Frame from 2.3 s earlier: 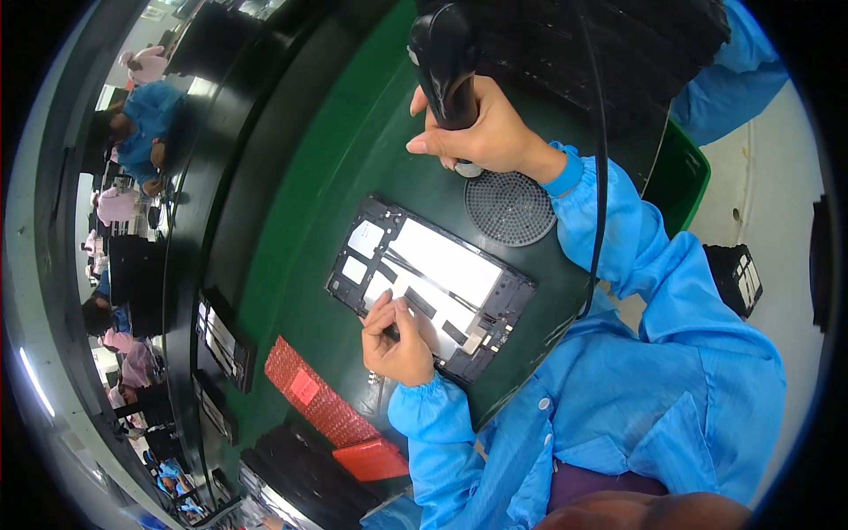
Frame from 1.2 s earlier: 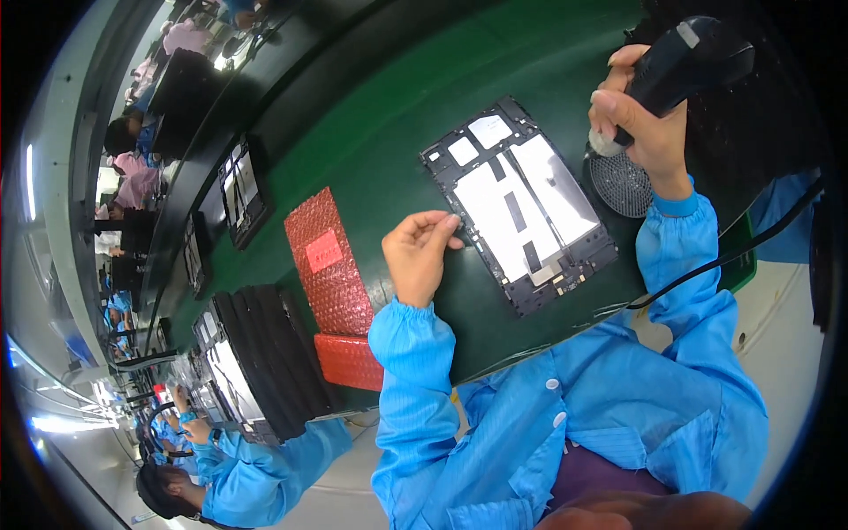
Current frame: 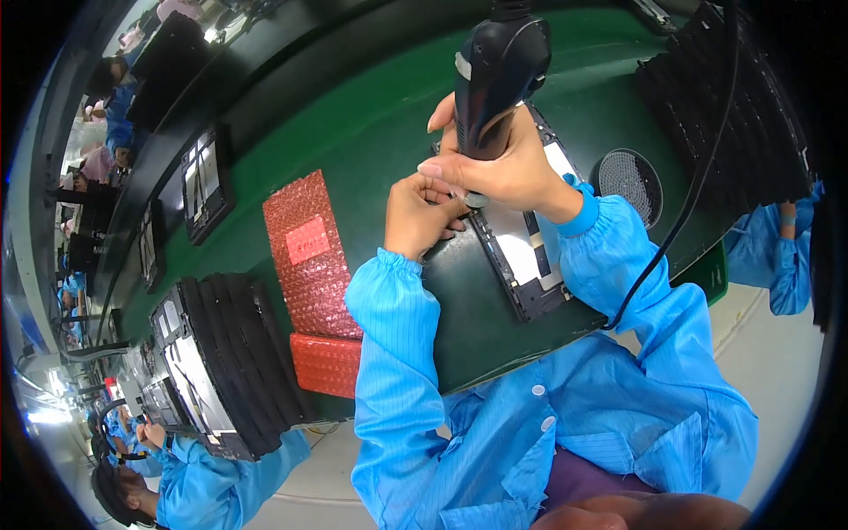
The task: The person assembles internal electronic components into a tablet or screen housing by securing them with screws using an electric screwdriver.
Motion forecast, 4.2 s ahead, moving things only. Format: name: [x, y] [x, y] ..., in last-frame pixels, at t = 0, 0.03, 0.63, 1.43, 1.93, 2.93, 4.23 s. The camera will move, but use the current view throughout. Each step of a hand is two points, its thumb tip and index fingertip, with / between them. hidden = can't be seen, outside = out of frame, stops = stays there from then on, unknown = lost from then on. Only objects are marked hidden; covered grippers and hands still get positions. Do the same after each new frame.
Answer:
black electric screwdriver: [493, 90] [493, 90] [491, 108] [678, 96] [655, 82] [494, 90] [505, 115]
left hand: [463, 204]/[454, 196] [463, 204]/[454, 197] [462, 201]/[455, 194] [463, 212]/[418, 152] [466, 218]/[422, 156] [467, 199]/[451, 164] [476, 199]/[450, 152]
right hand: [431, 170]/[435, 126] [431, 172]/[435, 130] [427, 189]/[439, 154] [632, 106]/[640, 94] [610, 101]/[621, 90] [432, 163]/[441, 123] [443, 178]/[452, 138]

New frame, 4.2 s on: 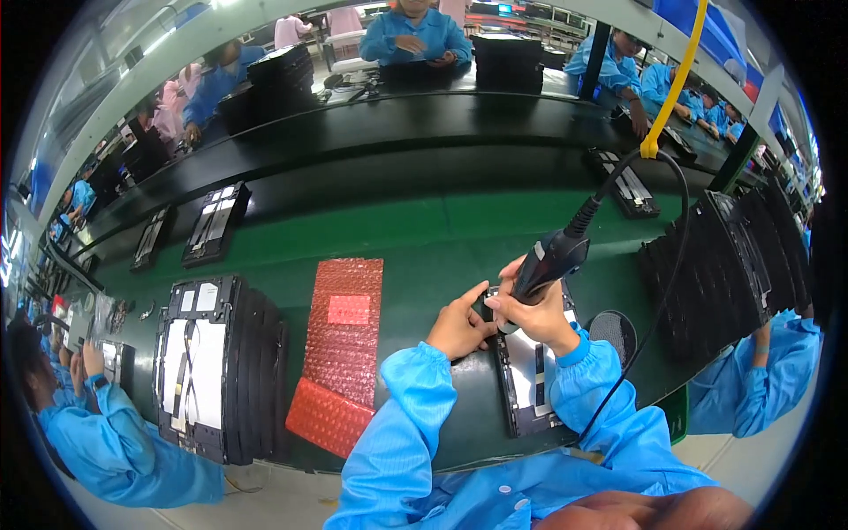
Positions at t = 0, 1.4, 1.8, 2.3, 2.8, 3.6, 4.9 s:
black electric screwdriver: [543, 269] [626, 297] [626, 273] [628, 301] [627, 288] [559, 350] [650, 280]
left hand: [494, 327]/[485, 286] [655, 300]/[657, 179] outside unknown
right hand: [488, 300]/[504, 275] [586, 319]/[596, 284] [581, 296]/[592, 262] [585, 316]/[605, 284] [594, 310]/[600, 272] [554, 370]/[553, 325] [612, 292]/[621, 255]

